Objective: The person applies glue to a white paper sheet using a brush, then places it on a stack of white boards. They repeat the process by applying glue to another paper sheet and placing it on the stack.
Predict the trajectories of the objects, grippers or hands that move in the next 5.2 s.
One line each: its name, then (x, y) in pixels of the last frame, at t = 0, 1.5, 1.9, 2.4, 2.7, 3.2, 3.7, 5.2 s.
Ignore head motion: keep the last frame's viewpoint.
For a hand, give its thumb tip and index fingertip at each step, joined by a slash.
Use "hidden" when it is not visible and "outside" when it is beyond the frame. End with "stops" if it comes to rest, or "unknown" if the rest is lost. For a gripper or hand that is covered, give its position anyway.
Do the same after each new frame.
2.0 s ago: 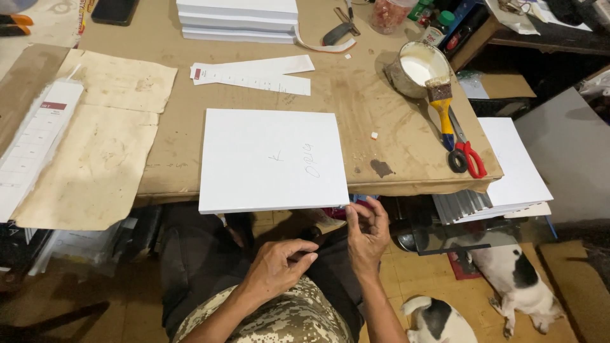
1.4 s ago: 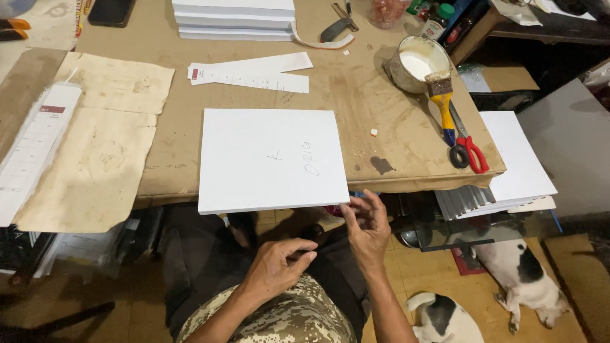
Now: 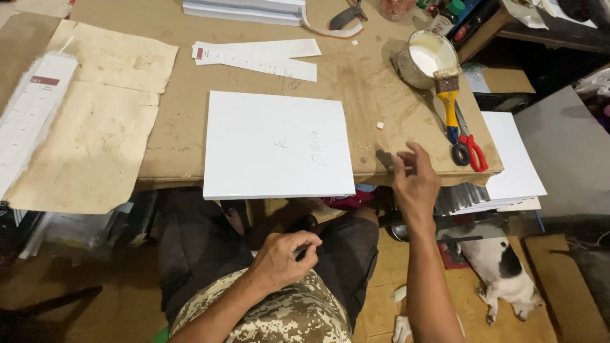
small white fabric tab: (380, 125) (366, 182) (331, 203) (249, 205) (190, 195) (199, 205) (199, 199) (196, 200)
left hand: (314, 247)/(321, 244) (346, 219)/(349, 206) (332, 213)/(331, 199) (244, 214)/(247, 212) (180, 198)/(183, 194) (198, 209)/(200, 202) (201, 206)/(204, 196) (199, 204)/(198, 198)
right hand: (395, 159)/(406, 144) (375, 190)/(385, 170) (344, 219)/(349, 199) (400, 148)/(386, 142) (408, 163)/(400, 154) (410, 139)/(411, 130) stops

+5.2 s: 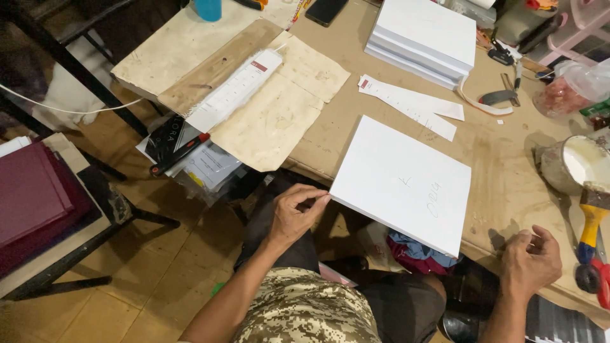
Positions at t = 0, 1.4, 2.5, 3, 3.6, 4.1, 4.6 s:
left hand: (327, 199)/(326, 194) (337, 201)/(333, 192) (373, 162)/(355, 194) (370, 167)/(364, 179) (370, 166)/(365, 178) (326, 191)/(340, 178) (343, 195)/(341, 182)
right hand: (529, 235)/(533, 228) (530, 238)/(534, 229) (490, 243)/(492, 223) (465, 253)/(490, 230) (463, 256)/(493, 232) (468, 253)/(489, 235) (465, 252)/(486, 231)

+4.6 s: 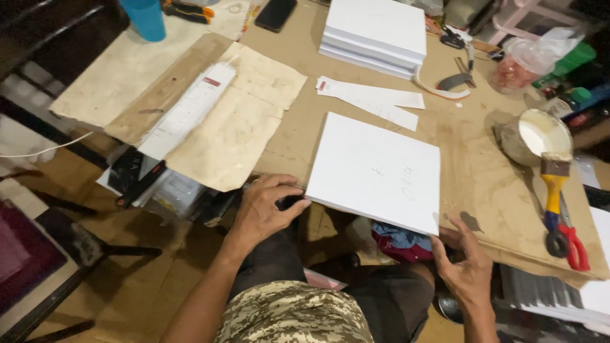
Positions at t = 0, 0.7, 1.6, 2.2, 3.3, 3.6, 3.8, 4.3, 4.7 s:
narrow white paper strip with maroon label: (367, 104) (367, 104) (367, 104) (367, 104) (367, 104) (367, 104) (367, 104) (370, 105) (430, 77)
left hand: (306, 203)/(303, 191) (272, 189)/(281, 195) (277, 218)/(270, 232) (282, 217)/(275, 233) (332, 252)/(317, 256) (363, 193)/(354, 194) (358, 113)/(367, 107) (353, 101)/(359, 96) (399, 86)/(413, 73)
right hand: (434, 241)/(450, 217) (518, 206)/(511, 207) (520, 182)/(520, 174) (498, 195)/(494, 178) (419, 242)/(455, 217) (492, 225)/(513, 209) (499, 206)/(514, 193) (490, 199)/(511, 189) (489, 180)/(513, 167)

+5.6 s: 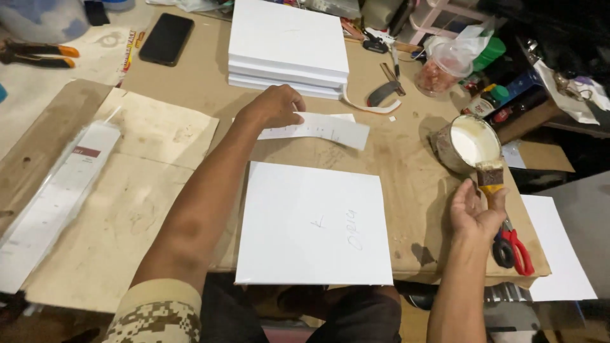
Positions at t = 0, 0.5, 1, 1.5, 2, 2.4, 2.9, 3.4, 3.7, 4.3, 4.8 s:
paintbrush with yellow and blue handle: (493, 193) (538, 168) (499, 123) (533, 141) (543, 169) (247, 138) outside (82, 113) (66, 127) (32, 166) (10, 206)
narrow white paper strip with maroon label: (307, 127) (308, 124) (290, 129) stops
left hand: (300, 121)/(302, 117) (302, 117)/(303, 95) (232, 194)/(235, 170) (210, 248)/(215, 224) (150, 307)/(147, 281) outside/(112, 316) (18, 299)/(25, 286) outside/(23, 284) (47, 290)/(30, 277) (18, 312)/(16, 289) (74, 159)/(97, 160)
right hand: (506, 186)/(487, 183) (522, 161)/(544, 159) (478, 130)/(487, 139) (514, 144)/(529, 144) (533, 163)/(538, 164) (241, 142)/(243, 133) outside/(3, 203) (82, 123)/(94, 120) (107, 150)/(74, 142) (40, 189)/(43, 180) (17, 222)/(39, 213)

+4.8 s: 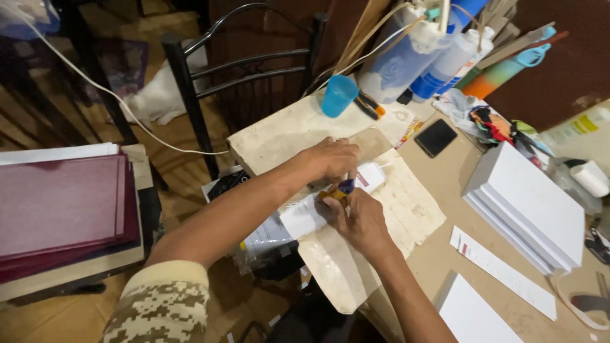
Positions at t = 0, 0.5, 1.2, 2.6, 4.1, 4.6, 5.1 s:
paintbrush with yellow and blue handle: (335, 192) (342, 187) (264, 247) (411, 151) outside stops
wide white paper strip with maroon label: (319, 205) (319, 205) (319, 205) (319, 205) hidden hidden outside
left hand: (343, 173)/(353, 183) (339, 169)/(350, 181) (341, 175)/(344, 184) (278, 232)/(291, 211) unknown
right hand: (324, 200)/(331, 201) (334, 194)/(343, 192) (260, 259)/(255, 265) (402, 162)/(407, 150) outside outside outside

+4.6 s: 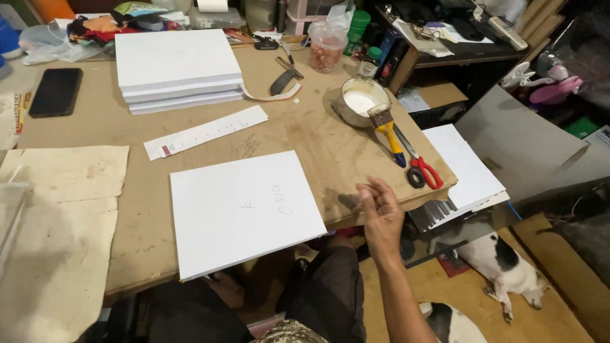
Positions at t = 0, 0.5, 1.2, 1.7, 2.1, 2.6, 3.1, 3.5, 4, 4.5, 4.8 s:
wide white paper strip with maroon label: hidden (211, 156) (281, 213) (265, 268) (281, 275) (277, 257) (277, 256) (278, 254) (273, 263) (264, 263) (264, 261)
right hand: (365, 191)/(372, 176) (326, 261)/(340, 220) (287, 279)/(306, 230) (343, 260)/(349, 229) (343, 254)/(355, 236) (336, 243)/(348, 226) (335, 241)/(347, 225) (334, 240)/(346, 225) (337, 244)/(346, 229) (333, 242)/(345, 233) (333, 241)/(344, 232)

